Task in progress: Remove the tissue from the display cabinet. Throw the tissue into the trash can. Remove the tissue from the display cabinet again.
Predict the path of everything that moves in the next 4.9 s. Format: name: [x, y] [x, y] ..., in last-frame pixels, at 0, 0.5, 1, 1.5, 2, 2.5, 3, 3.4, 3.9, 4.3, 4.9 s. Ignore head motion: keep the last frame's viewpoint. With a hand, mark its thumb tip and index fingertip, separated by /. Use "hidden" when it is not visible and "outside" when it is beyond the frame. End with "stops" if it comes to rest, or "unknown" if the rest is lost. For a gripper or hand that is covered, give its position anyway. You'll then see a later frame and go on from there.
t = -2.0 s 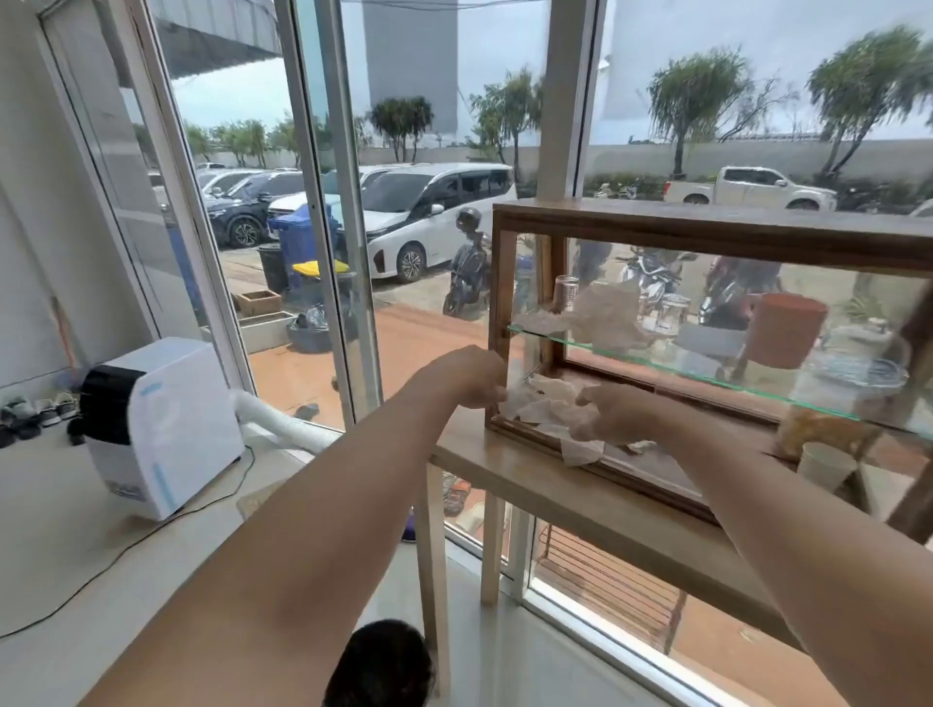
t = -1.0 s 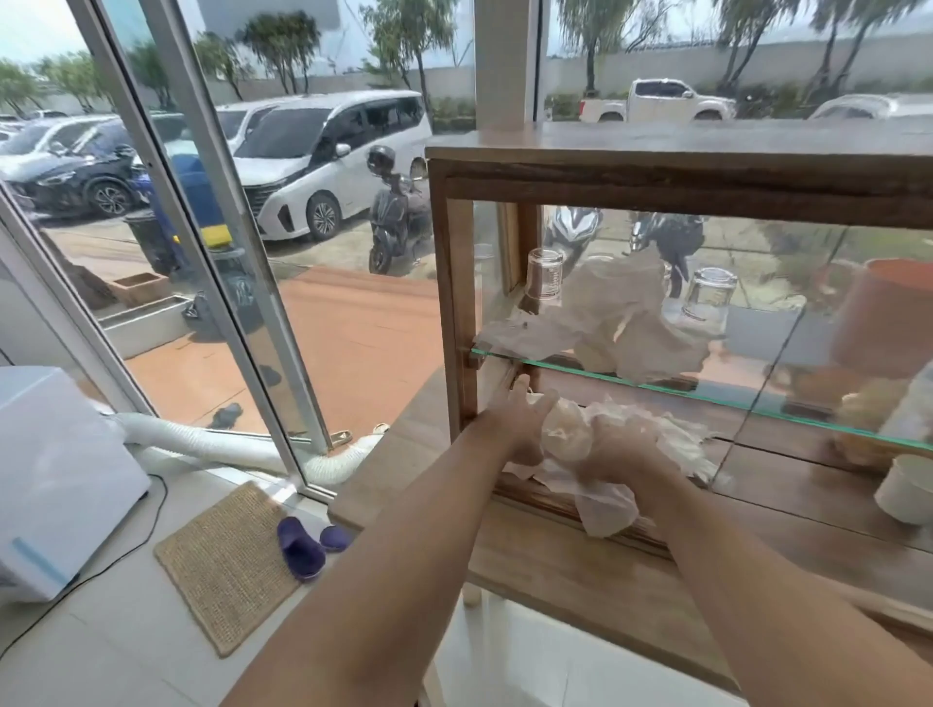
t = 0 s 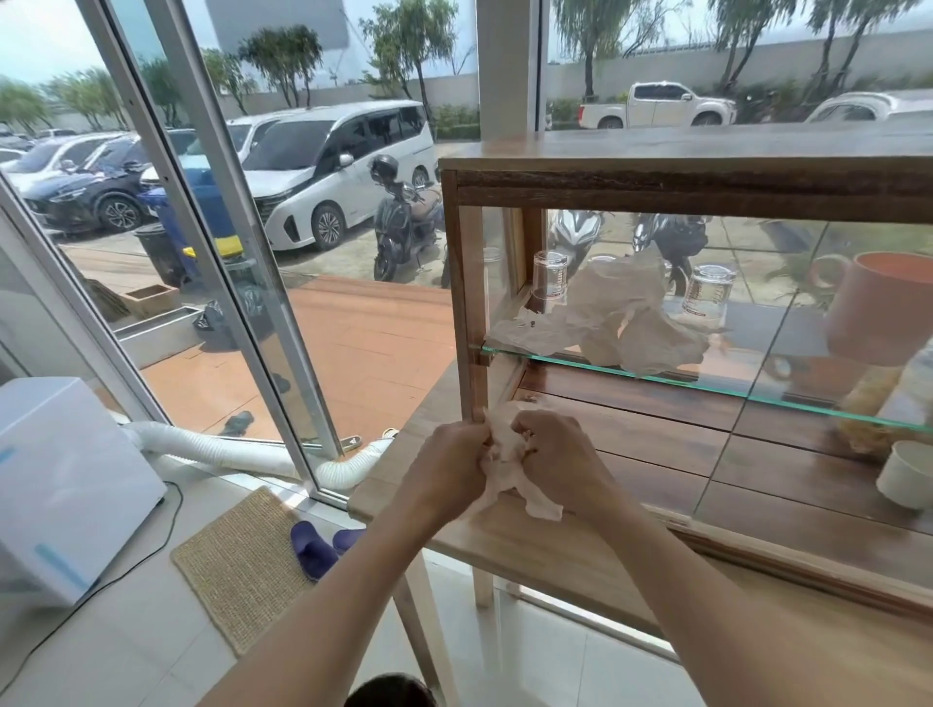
crumpled white tissue: [506, 464] [378, 489] [282, 610] outside outside outside outside stops
left hand: [468, 452]/[479, 464] [344, 507]/[344, 514] [236, 635]/[258, 600] outside outside outside outside [221, 532]/[213, 553] [382, 350]/[377, 363] [571, 328]/[564, 293] [578, 327]/[565, 334]
right hand: [540, 448]/[511, 444] [408, 487]/[377, 488] [289, 589]/[261, 585] [302, 678]/[291, 679] outside outside [316, 683]/[315, 691] [239, 531]/[251, 539] [428, 358]/[431, 360] [621, 306]/[599, 270] [636, 332]/[623, 323]

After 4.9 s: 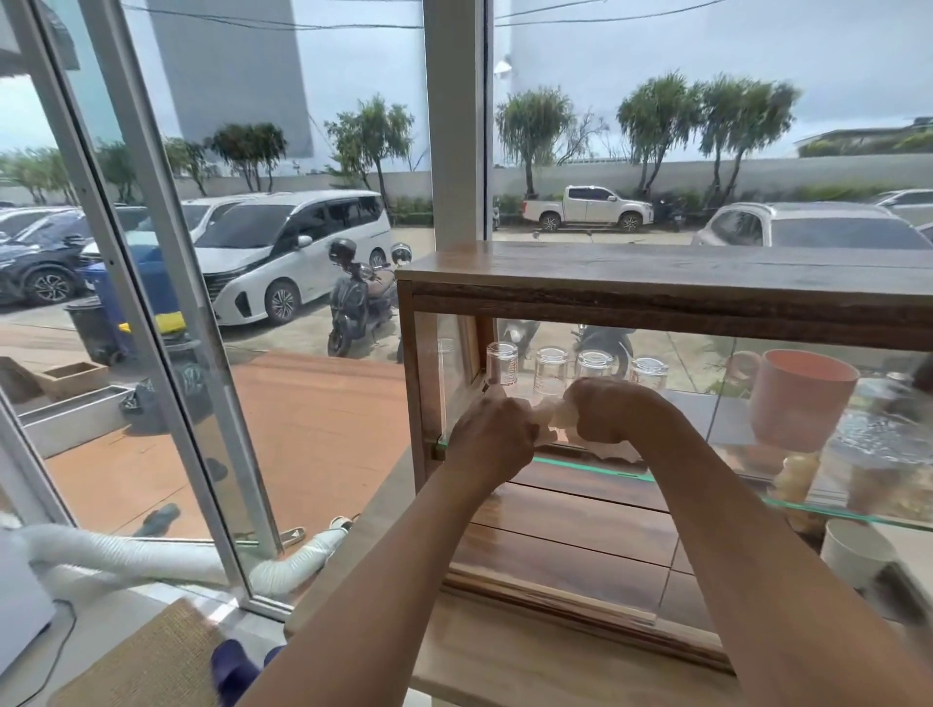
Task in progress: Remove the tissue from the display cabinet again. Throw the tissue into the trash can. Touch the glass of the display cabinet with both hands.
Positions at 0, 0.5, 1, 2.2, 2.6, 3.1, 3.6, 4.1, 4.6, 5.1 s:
crumpled white tissue: [557, 418] [507, 449] [280, 518] outside outside outside outside outside hidden hidden
left hand: [531, 419]/[519, 426] [473, 431]/[482, 450] [252, 504]/[265, 507] outside outside outside outside outside [377, 536]/[377, 516] [869, 511]/[856, 459]
right hand: [586, 424]/[573, 414] [522, 426]/[508, 437] [284, 503]/[288, 498] outside outside outside outside [135, 690]/[142, 672] [484, 528]/[476, 500] outside

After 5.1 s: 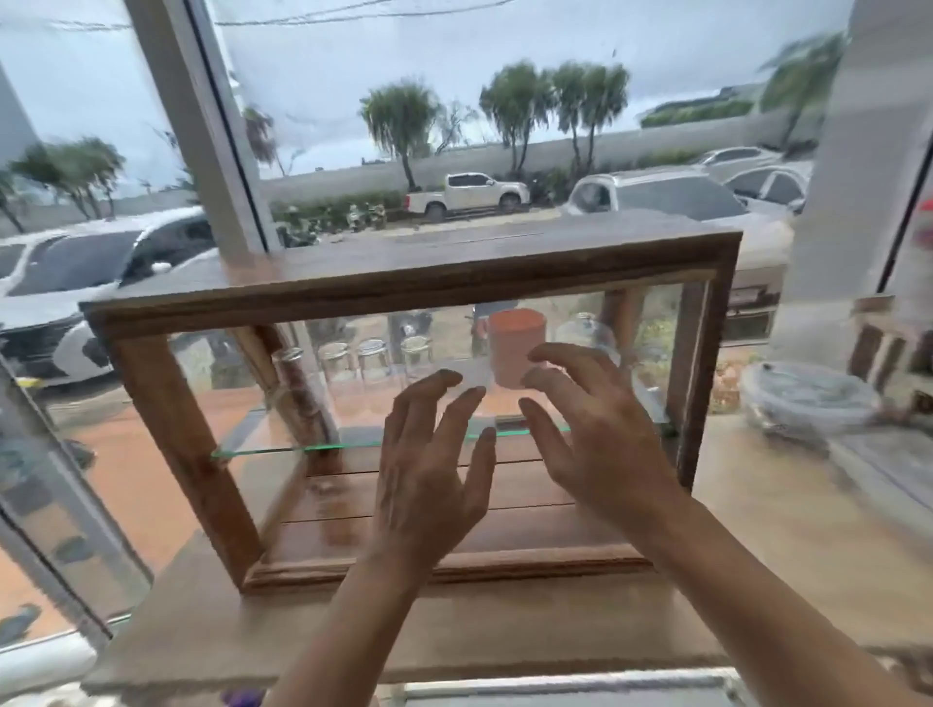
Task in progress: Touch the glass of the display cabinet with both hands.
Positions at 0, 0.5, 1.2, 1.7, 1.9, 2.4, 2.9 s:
sliding glass cabinet door: [547, 423] [542, 425] [471, 435] [451, 435] [433, 439] [345, 445] [280, 450]
left hand: [482, 427]/[473, 390] [538, 460]/[527, 359] [413, 462]/[395, 371] [429, 478]/[398, 360] [412, 477]/[382, 363] [323, 486]/[282, 374] [258, 503]/[215, 442]
right hand: [530, 402]/[526, 378] [584, 426]/[598, 340] [471, 437]/[464, 358] [477, 459]/[449, 354] [467, 461]/[437, 356] [379, 466]/[327, 373] [307, 459]/[293, 363]

